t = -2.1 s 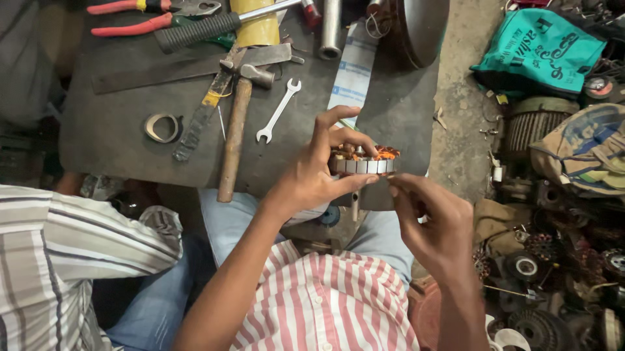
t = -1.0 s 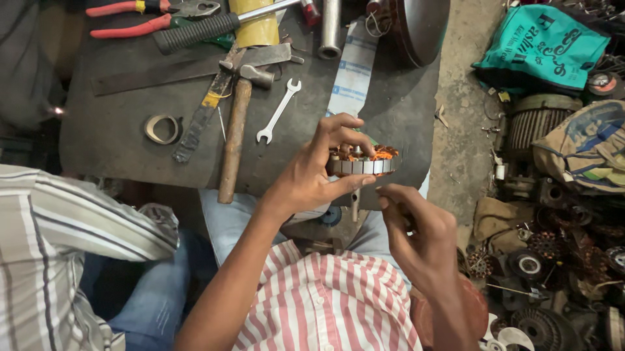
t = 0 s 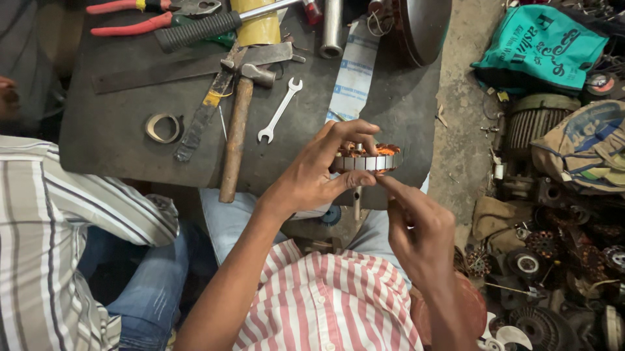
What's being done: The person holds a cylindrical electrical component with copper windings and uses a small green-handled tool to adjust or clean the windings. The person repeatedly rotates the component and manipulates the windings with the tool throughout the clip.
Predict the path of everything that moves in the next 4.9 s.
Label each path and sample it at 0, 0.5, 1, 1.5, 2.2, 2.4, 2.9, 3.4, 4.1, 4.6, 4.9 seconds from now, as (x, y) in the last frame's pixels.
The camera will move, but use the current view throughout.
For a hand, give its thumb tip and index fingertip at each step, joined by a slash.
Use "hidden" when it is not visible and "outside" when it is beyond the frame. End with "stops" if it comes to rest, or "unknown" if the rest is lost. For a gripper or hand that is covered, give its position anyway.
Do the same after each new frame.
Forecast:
left hand: (375, 187)/(374, 127) (376, 164)/(378, 138) (381, 171)/(378, 141) (380, 173)/(383, 143) (377, 181)/(381, 151) (375, 179)/(383, 149) (374, 175)/(383, 149) (377, 167)/(377, 141) (380, 177)/(380, 146) (381, 188)/(369, 117) (383, 186)/(366, 107)
right hand: (394, 200)/(383, 175) (386, 202)/(372, 169) (397, 197)/(396, 186) (403, 186)/(411, 162) (393, 187)/(397, 157) (390, 182)/(394, 154) (394, 178)/(393, 158) (408, 192)/(413, 186) (399, 146)/(402, 136) (393, 144)/(402, 137) (387, 146)/(404, 142)

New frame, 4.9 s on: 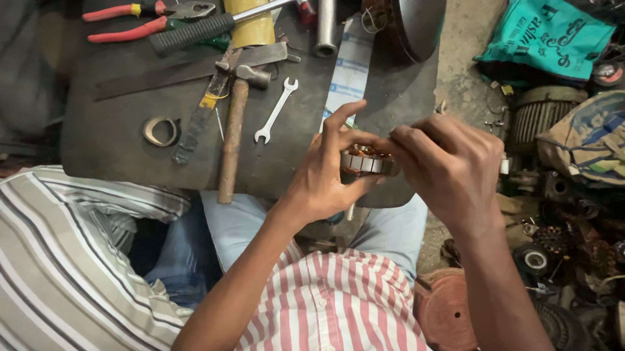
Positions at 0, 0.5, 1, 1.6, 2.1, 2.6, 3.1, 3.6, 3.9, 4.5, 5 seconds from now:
left hand: (379, 182)/(359, 102) (373, 170)/(354, 108) (378, 168)/(366, 110) (378, 165)/(385, 144) (378, 172)/(388, 145) (381, 183)/(387, 156) (379, 190)/(371, 139) (379, 192)/(356, 106) (377, 183)/(358, 111) (370, 180)/(366, 118) (374, 161)/(384, 136)
right hand: (381, 141)/(398, 136) (390, 181)/(389, 167) (389, 186)/(385, 172) (382, 196)/(376, 172) (411, 166)/(415, 159) (408, 157)/(409, 146) (390, 150)/(391, 135) (385, 143)/(406, 133) (406, 163)/(409, 152) (392, 193)/(382, 173) (383, 197)/(374, 170)

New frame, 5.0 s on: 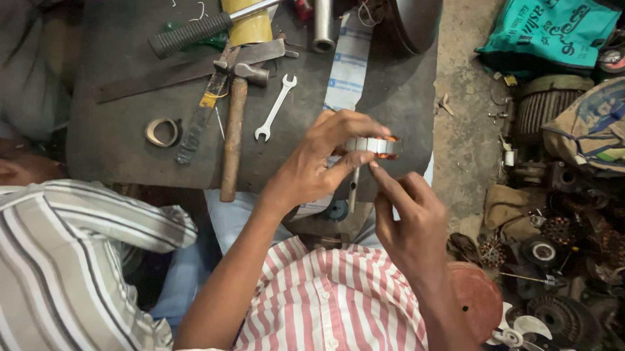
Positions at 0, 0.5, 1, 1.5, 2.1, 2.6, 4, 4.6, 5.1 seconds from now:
round motor stator with copper windings: (364, 146) (368, 140) (370, 141) (368, 150) (363, 154) (361, 152) (365, 151) (363, 157) (366, 162)
left hand: (373, 157)/(382, 131) (378, 154)/(380, 135) (375, 156)/(381, 142) (374, 168)/(378, 155) (380, 173)/(346, 107) (379, 169)/(348, 111) (376, 168)/(377, 145) (372, 175)/(377, 156) (372, 184)/(379, 167)
right hand: (383, 193)/(373, 166) (397, 190)/(388, 165) (404, 142)/(412, 133) (394, 130)/(399, 119) (382, 132)/(391, 119) (399, 159)/(398, 146) (400, 181)/(394, 166) (401, 147)/(403, 139) (400, 144)/(403, 138)

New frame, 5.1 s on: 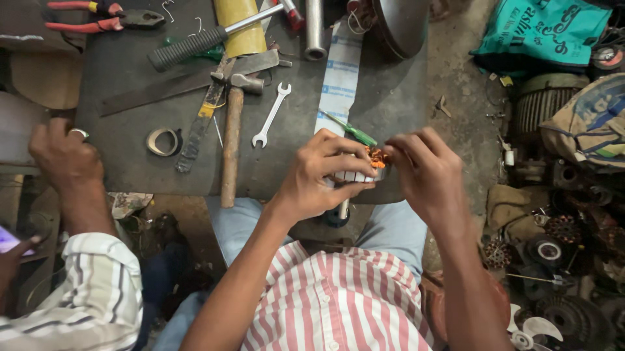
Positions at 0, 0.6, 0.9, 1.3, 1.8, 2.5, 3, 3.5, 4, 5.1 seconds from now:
round motor stator with copper windings: (357, 167) (358, 175) (358, 177) (356, 179) (362, 181) (361, 175) (361, 175) (359, 173) (358, 174) (358, 146)
left hand: (365, 188)/(371, 171) (367, 199)/(361, 166) (371, 198)/(358, 158) (367, 206)/(367, 159) (365, 209)/(381, 181) (360, 204)/(376, 176) (369, 202)/(369, 169) (368, 198)/(369, 165) (368, 192)/(375, 169) (371, 162)/(366, 132)
right hand: (390, 148)/(393, 143) (409, 137)/(408, 149) (391, 128)/(393, 142) (373, 132)/(381, 137) (383, 129)/(393, 136) (399, 192)/(400, 187) (389, 204)/(388, 194) (382, 211)/(375, 200) (384, 209)/(379, 194) (394, 177)/(395, 167)

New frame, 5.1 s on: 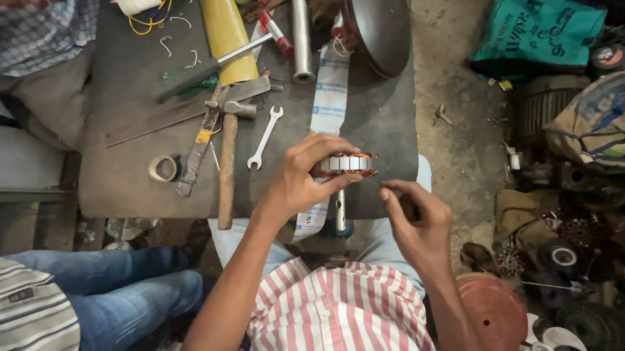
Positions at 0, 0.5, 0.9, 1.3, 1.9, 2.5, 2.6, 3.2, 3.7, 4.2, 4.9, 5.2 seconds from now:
round motor stator with copper windings: (345, 164) (341, 173) (341, 177) (340, 180) (346, 185) (340, 176) (340, 176) (339, 175) (336, 164) (337, 167) (343, 181) (343, 177)
left hand: (358, 179)/(351, 150) (355, 187)/(350, 160) (355, 192)/(354, 165) (354, 195)/(353, 169) (361, 204)/(337, 154) (356, 188)/(322, 151) (355, 190)/(323, 150) (342, 185)/(333, 151) (349, 179)/(346, 160) (349, 178)/(346, 164) (363, 195)/(319, 142) (363, 191)/(322, 133)
right hand: (384, 191)/(384, 182) (374, 153)/(375, 143) (380, 151)/(381, 141) (381, 150)/(385, 140) (358, 138)/(360, 129) (377, 209)/(374, 198) (372, 209)/(370, 196) (377, 213)/(366, 190) (377, 207)/(361, 179) (381, 154)/(381, 147) (353, 141)/(350, 133) (357, 135)/(351, 127)

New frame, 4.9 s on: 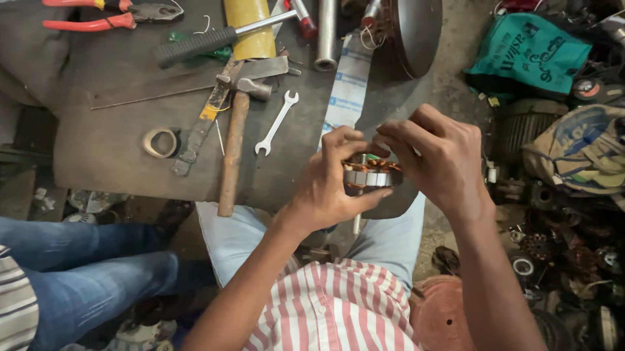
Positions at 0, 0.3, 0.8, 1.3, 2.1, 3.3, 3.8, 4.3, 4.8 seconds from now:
left hand: (385, 192)/(352, 133) (387, 188)/(357, 124) (385, 180)/(363, 137) (381, 180)/(366, 141) (384, 191)/(367, 155) (383, 191)/(354, 144) (376, 180)/(347, 144) (383, 190)/(358, 150) (386, 190)/(350, 147)
right hand: (386, 137)/(385, 127) (394, 130)/(392, 122) (401, 195)/(401, 182) (396, 200)/(386, 180) (398, 146)/(402, 140) (396, 206)/(394, 194) (410, 198)/(406, 184) (412, 155)/(419, 150) (398, 135)/(401, 128)

